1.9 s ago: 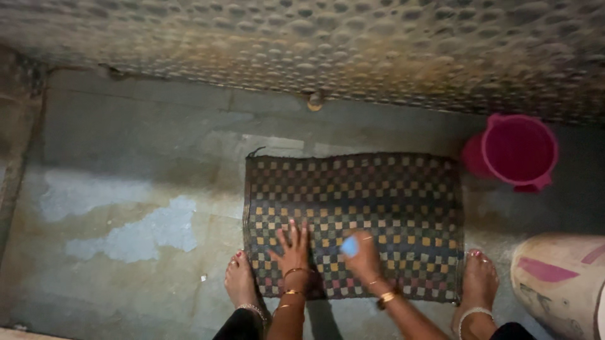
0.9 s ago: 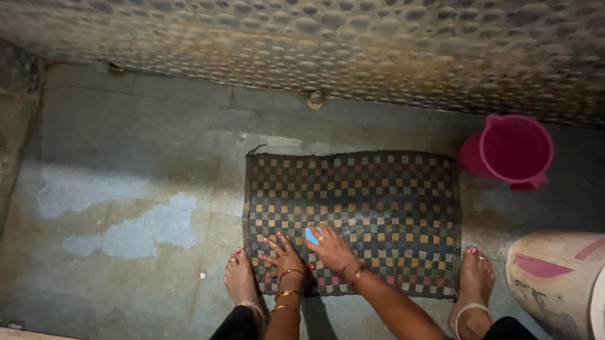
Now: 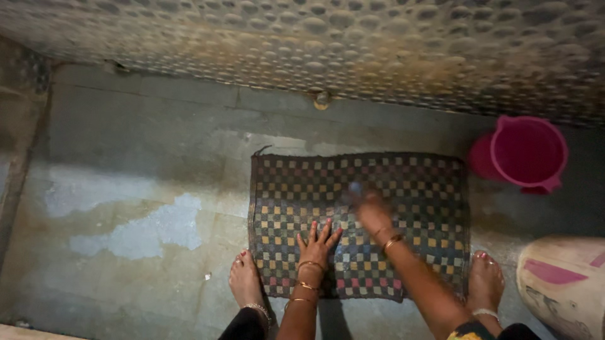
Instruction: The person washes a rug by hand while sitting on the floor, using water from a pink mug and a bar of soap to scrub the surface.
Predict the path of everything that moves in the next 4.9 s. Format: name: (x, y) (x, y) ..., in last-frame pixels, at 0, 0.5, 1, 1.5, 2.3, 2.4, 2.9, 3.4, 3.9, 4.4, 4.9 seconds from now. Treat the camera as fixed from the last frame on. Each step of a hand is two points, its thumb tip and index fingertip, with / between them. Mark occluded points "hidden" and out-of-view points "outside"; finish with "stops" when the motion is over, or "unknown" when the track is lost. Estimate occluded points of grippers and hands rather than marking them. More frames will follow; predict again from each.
blue soap bar: (356, 190) (343, 171) (433, 166) (376, 212) (421, 218) (421, 218) (432, 193) (354, 251) (443, 202) (397, 228) (452, 178)
right hand: (355, 201)/(356, 200) (343, 188)/(344, 176) (423, 173)/(429, 161) (378, 224)/(367, 215) (396, 235)/(406, 225) (395, 237)/(406, 224) (424, 206)/(424, 187) (352, 259)/(356, 253) (438, 213)/(447, 199) (395, 239)/(394, 228) (449, 187)/(455, 175)

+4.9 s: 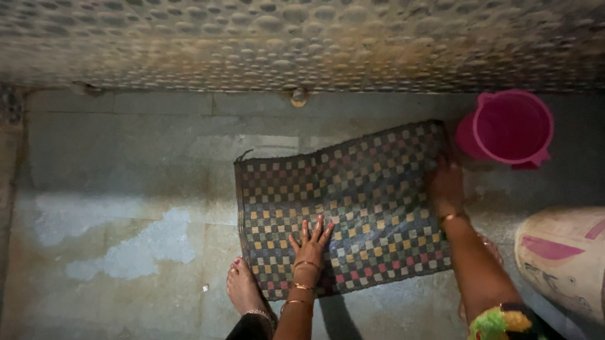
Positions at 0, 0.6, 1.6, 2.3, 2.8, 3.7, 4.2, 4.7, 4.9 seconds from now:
blue soap bar: (441, 162) (383, 254) (365, 271) (336, 247) (365, 188) (300, 208) (301, 185) (301, 163) (292, 186)
left hand: (311, 256)/(332, 222) (313, 251)/(333, 220) (312, 250)/(333, 220) (322, 247)/(332, 219) (302, 252)/(293, 216) (315, 258)/(294, 220) (306, 250)/(295, 218) (311, 255)/(296, 218) (311, 253)/(296, 218)
right hand: (437, 172)/(443, 159) (375, 262)/(381, 246) (360, 284)/(356, 274) (336, 257)/(332, 245) (360, 196)/(367, 185) (306, 218)/(293, 212) (304, 196)/(297, 183) (304, 168)/(300, 158) (297, 199)/(291, 191)

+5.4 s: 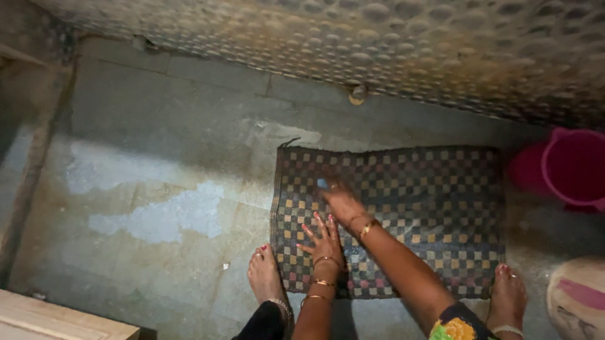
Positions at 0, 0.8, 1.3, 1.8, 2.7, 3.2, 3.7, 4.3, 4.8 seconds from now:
checkered woven rug: (389, 222) (414, 224) (415, 226) (416, 226) (416, 221) (417, 221) (416, 221) (420, 221) (419, 228)
blue soap bar: (323, 184) (404, 199) (346, 239) (410, 176) (369, 172) (335, 204) (338, 207) (391, 144) (383, 184)
left hand: (337, 256)/(329, 216) (377, 274)/(352, 233) (346, 271)/(310, 243) (359, 278)/(303, 256) stops
right hand: (334, 198)/(317, 186) (400, 215)/(398, 195) (349, 254)/(343, 243) (392, 179)/(391, 172) (358, 189)/(354, 179) (337, 213)/(334, 209) (335, 215)/(334, 208) (391, 156)/(382, 138) (414, 173)/(422, 170)

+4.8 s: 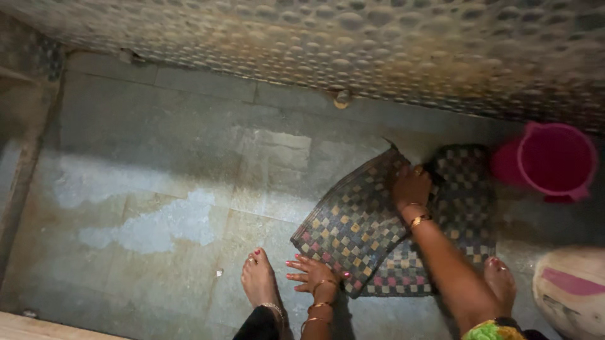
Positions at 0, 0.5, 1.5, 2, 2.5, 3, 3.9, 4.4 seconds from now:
checkered woven rug: (404, 225) (405, 225) (385, 213) (385, 208) (385, 207) (383, 207) (384, 215) (383, 214)
blue soap bar: (368, 184) (361, 224) (331, 246) (299, 249) (306, 254) (314, 259) (372, 270) (348, 253)
left hand: (349, 273)/(296, 256) (332, 252)/(322, 231) (303, 249)/(297, 213) (294, 239)/(289, 209) (283, 235)/(287, 210) (292, 238)/(290, 210) (313, 265)/(300, 238) (308, 268)/(299, 242)
right hand: (397, 173)/(406, 169) (360, 236)/(362, 218) (342, 258)/(324, 250) (303, 263)/(299, 255) (311, 273)/(300, 265) (322, 271)/(306, 260) (379, 285)/(369, 262) (356, 260)/(344, 246)

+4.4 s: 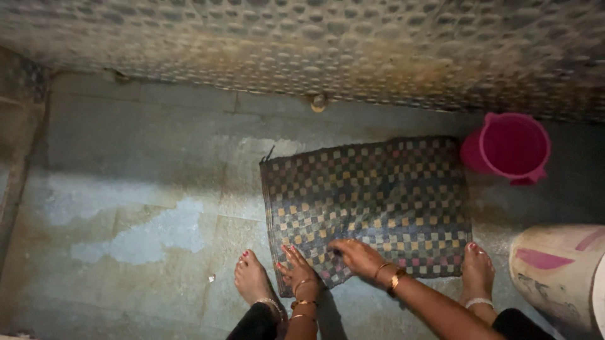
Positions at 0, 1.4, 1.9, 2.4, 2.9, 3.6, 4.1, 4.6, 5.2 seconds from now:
checkered woven rug: (367, 211) (370, 227) (369, 226) (371, 227) (368, 228) (354, 231) (357, 229) stops
blue soap bar: (336, 249) (374, 228) (333, 224) (355, 207) (367, 224) (371, 197) (382, 163) (352, 221) (394, 217)
left hand: (301, 268)/(291, 245) (324, 259)/(288, 247) (330, 268)/(288, 247) (321, 251)/(300, 247) (324, 238)/(327, 215) (328, 256)/(290, 231) stops
right hand: (344, 255)/(332, 243) (366, 239)/(370, 222) (336, 238)/(330, 228) (356, 220)/(352, 212) (362, 222)/(367, 212) (363, 207)/(379, 191) (384, 178)/(386, 169) (353, 226)/(351, 218) (390, 224)/(396, 212)

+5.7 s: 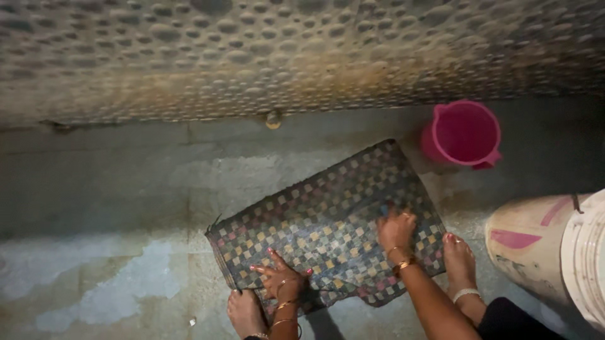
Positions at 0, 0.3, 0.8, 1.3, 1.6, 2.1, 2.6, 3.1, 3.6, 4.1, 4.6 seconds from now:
blue soap bar: (386, 211) (364, 229) (411, 218) (419, 208) (424, 203) stops
right hand: (379, 219)/(388, 210) (360, 235)/(368, 221) (407, 210)/(421, 217) (433, 198)/(444, 196) (362, 209)/(371, 196) (341, 212)/(353, 196) (300, 252)/(292, 227) (302, 238)/(297, 212) (325, 197)/(336, 182) (347, 184)/(359, 161) (308, 231)/(306, 211)

